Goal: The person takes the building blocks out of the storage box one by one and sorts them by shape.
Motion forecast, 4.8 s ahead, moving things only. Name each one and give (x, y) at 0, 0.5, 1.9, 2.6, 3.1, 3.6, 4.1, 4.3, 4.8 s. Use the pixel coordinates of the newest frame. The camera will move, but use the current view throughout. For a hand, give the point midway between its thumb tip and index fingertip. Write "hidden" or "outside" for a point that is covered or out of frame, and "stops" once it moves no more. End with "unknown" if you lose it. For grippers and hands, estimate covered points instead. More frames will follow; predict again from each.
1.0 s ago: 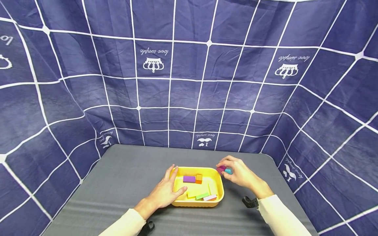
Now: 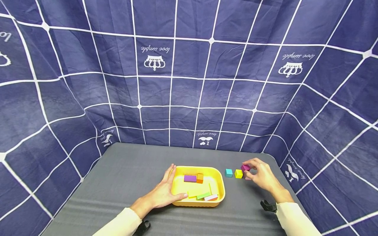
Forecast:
magenta cube block: (246, 168) (255, 170) (258, 175) hidden hidden (258, 177) stops
right hand: (244, 171) (254, 172) (256, 178) (246, 170) (234, 169) (224, 171) (214, 172) (210, 173) (202, 178)

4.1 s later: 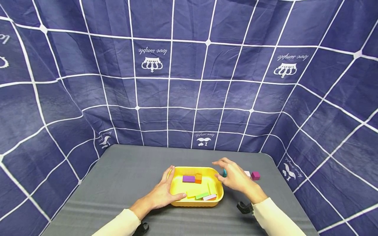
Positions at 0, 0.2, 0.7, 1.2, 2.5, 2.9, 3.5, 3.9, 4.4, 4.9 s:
orange cube block: (198, 178) (198, 178) (198, 178) (198, 178) (198, 184) (199, 184) (201, 182) (204, 178) (209, 176) (217, 172)
right hand: (212, 172) (208, 173) (200, 178) (197, 183) (196, 186) (196, 185) (198, 185) (200, 182) (205, 180) (213, 175)

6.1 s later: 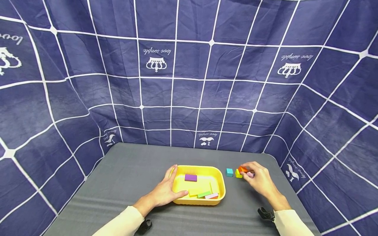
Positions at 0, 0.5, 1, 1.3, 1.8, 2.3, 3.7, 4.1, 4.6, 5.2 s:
orange cube block: (243, 169) (254, 169) (263, 169) (267, 171) (267, 174) (267, 176) hidden (268, 176) stops
right hand: (242, 172) (252, 171) (263, 172) (266, 173) (267, 177) (266, 178) (244, 175) (228, 174) (210, 175) (193, 186)

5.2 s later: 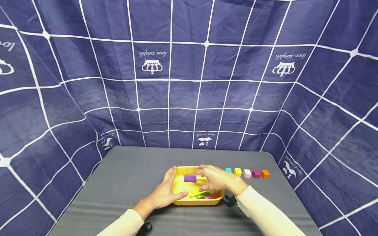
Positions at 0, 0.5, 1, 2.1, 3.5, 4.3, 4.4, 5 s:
long yellow rectangular block: (194, 193) (194, 193) (194, 193) (195, 186) (209, 178) (222, 178) (224, 179) (229, 182)
right hand: (192, 186) (189, 197) (190, 199) (190, 189) (206, 180) (218, 183) (220, 183) (226, 186)

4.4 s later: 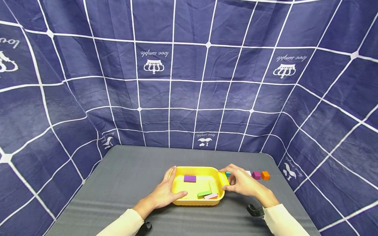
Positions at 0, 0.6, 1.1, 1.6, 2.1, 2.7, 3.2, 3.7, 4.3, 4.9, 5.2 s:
long yellow rectangular block: (224, 180) (229, 183) (231, 186) (231, 187) stops
right hand: (220, 183) (226, 187) (227, 189) (226, 191) (226, 191) (226, 191) (228, 185) (223, 175) (207, 172) (196, 176) (192, 179)

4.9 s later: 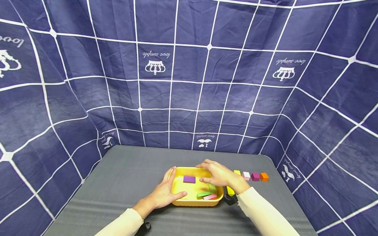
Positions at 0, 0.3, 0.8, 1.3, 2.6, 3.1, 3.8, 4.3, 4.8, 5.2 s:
long purple rectangular block: (189, 180) (189, 180) (189, 180) (190, 181) (187, 184) (188, 184) (192, 180) (199, 180) (207, 181) (211, 182)
right hand: (196, 176) (191, 180) (187, 186) (188, 186) (184, 189) (185, 187) (190, 184) (196, 185) (204, 185) (208, 185)

